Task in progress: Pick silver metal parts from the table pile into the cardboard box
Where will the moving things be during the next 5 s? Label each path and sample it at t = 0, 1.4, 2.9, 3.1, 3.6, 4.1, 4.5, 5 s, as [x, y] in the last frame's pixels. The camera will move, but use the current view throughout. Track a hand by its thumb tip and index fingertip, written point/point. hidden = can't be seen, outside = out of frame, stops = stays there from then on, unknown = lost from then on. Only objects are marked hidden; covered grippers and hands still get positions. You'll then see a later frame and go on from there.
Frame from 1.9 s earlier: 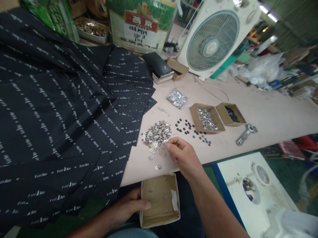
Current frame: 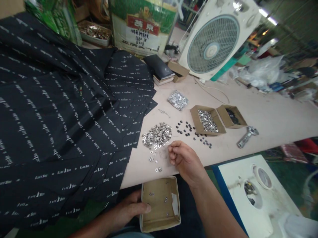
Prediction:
shallow cardboard box with white patch: [160, 204] [161, 196] [161, 200] [160, 205] stops
left hand: [149, 210]/[158, 195] [151, 197]/[155, 193] [151, 209]/[157, 197] [148, 210]/[157, 194] [148, 208]/[156, 192] stops
right hand: [172, 149]/[172, 147] [157, 150]/[157, 154] [166, 153]/[161, 148] [159, 156]/[154, 152] [160, 159]/[153, 157] [164, 160]/[158, 160] [160, 160]/[151, 158] [150, 165]/[150, 167]

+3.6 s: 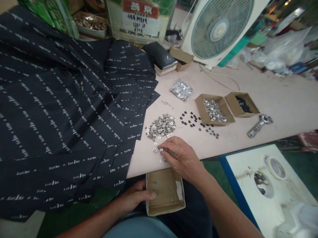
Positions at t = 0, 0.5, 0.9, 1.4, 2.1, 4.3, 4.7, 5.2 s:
pile of silver metal parts: [161, 127] [161, 127] [161, 127] [161, 127] [161, 127] [164, 130] [164, 132] [164, 133]
right hand: [164, 150]/[158, 148] [169, 151]/[162, 151] [165, 151]/[155, 150] [154, 156]/[154, 158] [151, 148]/[155, 146] [154, 168]/[156, 147] [166, 174]/[166, 155] [173, 157]/[174, 155]

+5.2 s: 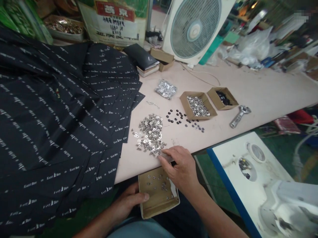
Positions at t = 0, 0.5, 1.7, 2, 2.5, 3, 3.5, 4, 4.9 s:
right hand: [161, 155]/[162, 154] [164, 155]/[162, 156] [171, 154]/[167, 150] [171, 152]/[166, 150] [177, 147]/[175, 148] [168, 146]/[166, 147] [175, 144]/[172, 144] [167, 152]/[162, 151] [179, 138]/[177, 138]

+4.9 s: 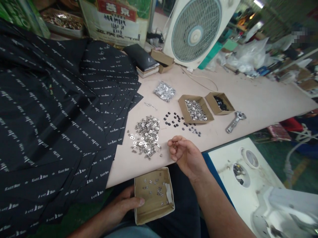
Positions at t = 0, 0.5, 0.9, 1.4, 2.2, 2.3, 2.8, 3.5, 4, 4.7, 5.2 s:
right hand: [176, 142]/[174, 142] [162, 148]/[159, 148] [163, 153]/[161, 154] [167, 153]/[164, 151] [169, 157]/[168, 159] [170, 155]/[169, 157] [177, 150]/[178, 155] [172, 159]/[170, 155] [173, 156]/[170, 157] stops

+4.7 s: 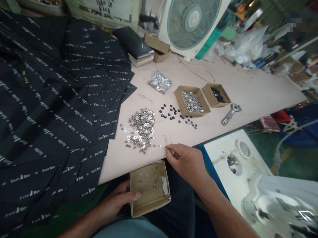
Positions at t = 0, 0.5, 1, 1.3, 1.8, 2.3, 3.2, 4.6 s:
left hand: [138, 195]/[147, 180] [139, 196]/[148, 182] [139, 196]/[147, 181] [140, 195]/[148, 180] [144, 191]/[151, 177] [142, 191]/[150, 177] [142, 193]/[151, 177] [141, 196]/[151, 181]
right hand: [170, 150]/[166, 151] [169, 149]/[167, 151] [169, 148]/[166, 149] [171, 151]/[165, 147] [167, 154]/[162, 151] [163, 150]/[160, 149] [155, 145]/[154, 146] [196, 87]/[190, 90]

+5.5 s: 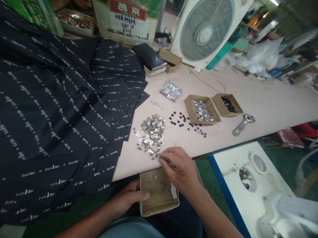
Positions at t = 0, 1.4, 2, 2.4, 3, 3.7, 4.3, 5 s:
right hand: [163, 158]/[159, 158] [163, 155]/[161, 153] [171, 148]/[171, 149] [161, 153]/[160, 156] [155, 161]/[152, 161] [155, 162]/[153, 164] [152, 162]/[150, 161] [155, 159]/[155, 159]

